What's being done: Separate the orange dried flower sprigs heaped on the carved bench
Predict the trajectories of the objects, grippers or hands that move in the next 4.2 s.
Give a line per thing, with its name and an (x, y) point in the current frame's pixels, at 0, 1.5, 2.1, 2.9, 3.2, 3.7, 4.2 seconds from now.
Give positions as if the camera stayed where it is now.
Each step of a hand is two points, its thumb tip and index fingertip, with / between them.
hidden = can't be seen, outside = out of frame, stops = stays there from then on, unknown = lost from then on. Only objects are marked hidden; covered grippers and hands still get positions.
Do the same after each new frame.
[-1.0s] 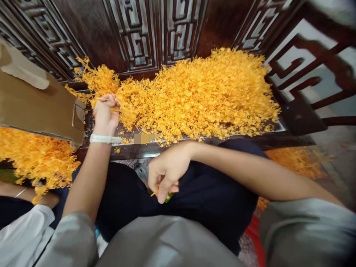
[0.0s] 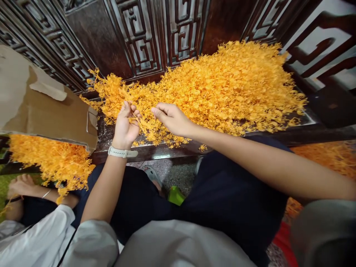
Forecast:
orange dried flower sprig: (146, 122) (153, 126) (151, 113) (136, 116) (158, 114) (153, 117) (147, 117)
short orange stem piece: hidden hidden hidden hidden hidden (142, 126) (140, 74)
left hand: (129, 98)/(130, 104) (135, 101)/(136, 101) (132, 100)/(136, 103) (117, 98)/(117, 101) (136, 90)/(141, 102) (139, 101)/(138, 105) (126, 90)/(132, 95)
right hand: (147, 108)/(159, 119) (151, 111)/(152, 127) (159, 102)/(162, 108) (155, 124)/(149, 123) (168, 91)/(171, 103) (153, 136)/(152, 141) (179, 91)/(174, 79)

